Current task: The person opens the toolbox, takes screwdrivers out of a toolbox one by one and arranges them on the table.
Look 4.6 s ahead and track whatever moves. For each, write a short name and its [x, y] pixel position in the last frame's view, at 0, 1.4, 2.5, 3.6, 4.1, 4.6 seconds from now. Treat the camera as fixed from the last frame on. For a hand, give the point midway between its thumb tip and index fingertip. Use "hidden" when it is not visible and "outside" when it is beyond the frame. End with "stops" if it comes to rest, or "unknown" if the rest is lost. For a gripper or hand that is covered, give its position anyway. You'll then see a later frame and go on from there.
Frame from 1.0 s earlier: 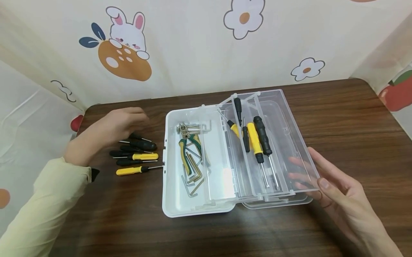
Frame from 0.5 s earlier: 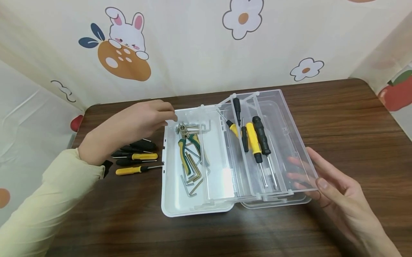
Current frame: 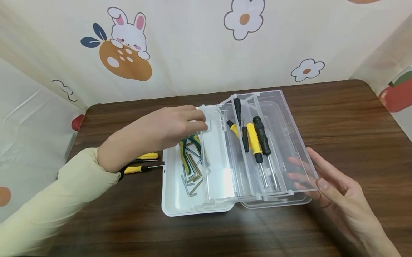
large black screwdriver: [265, 145] [265, 145] [264, 148] [262, 147] [261, 144] [254, 134]
left hand: [197, 134] [257, 137] [261, 144] [259, 139] [257, 133] [245, 114]

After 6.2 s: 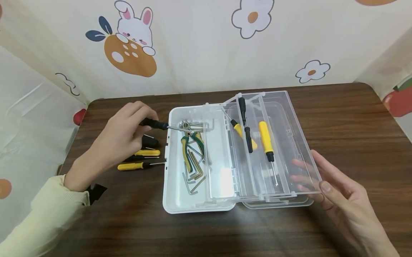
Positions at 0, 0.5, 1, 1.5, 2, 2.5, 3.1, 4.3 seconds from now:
large black screwdriver: [160, 126] [142, 132] [138, 140] [134, 146] stops
left hand: [148, 124] [133, 137] [130, 143] [126, 148] [125, 148] [133, 142] [176, 138] [265, 148]

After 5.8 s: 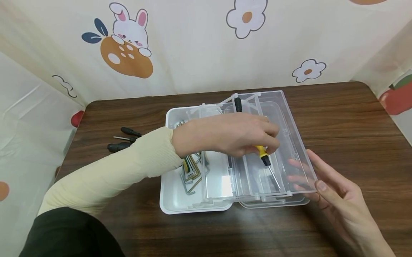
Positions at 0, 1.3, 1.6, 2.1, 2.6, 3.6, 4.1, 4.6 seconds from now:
yellow screwdriver with black collar: [263, 155] [248, 143] [230, 138] [189, 130] [160, 132] [133, 146] [133, 151] [132, 151]
left hand: [262, 155] [248, 138] [230, 137] [183, 131] [155, 134] [129, 150] [128, 155] [128, 155]

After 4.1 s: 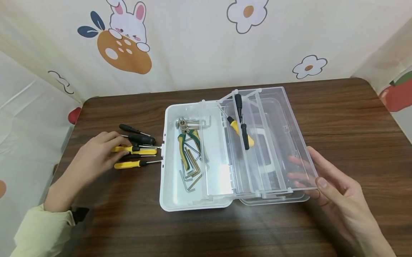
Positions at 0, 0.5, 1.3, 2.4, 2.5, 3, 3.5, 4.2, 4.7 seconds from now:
left hand: [126, 153] [127, 153] [135, 149] [195, 135] [202, 136] [229, 137] [250, 137] stops

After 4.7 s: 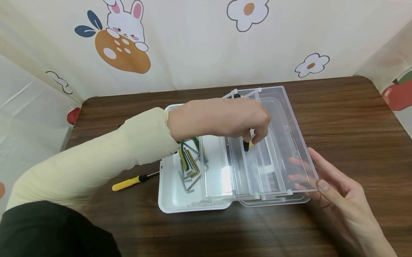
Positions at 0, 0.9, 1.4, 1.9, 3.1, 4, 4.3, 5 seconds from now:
small slim black screwdriver: [246, 140] [250, 137] [256, 141] [258, 134] [155, 107] [136, 132] [135, 132] hidden
left hand: [249, 140] [249, 139] [253, 145] [256, 133] [158, 108] [135, 134] [133, 134] [140, 128]

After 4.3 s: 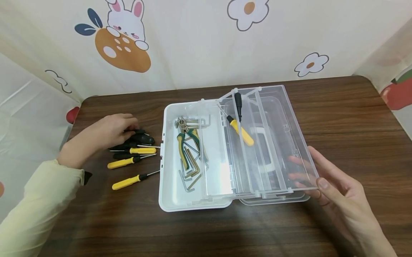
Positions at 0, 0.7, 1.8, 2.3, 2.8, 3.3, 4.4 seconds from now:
black screwdriver with tapered handle: [239, 110] [239, 110] [239, 110] [239, 110] [240, 112] [246, 116] [245, 123]
left hand: [133, 133] [140, 128] [225, 95] [237, 99] [240, 105] [239, 101] [241, 111]

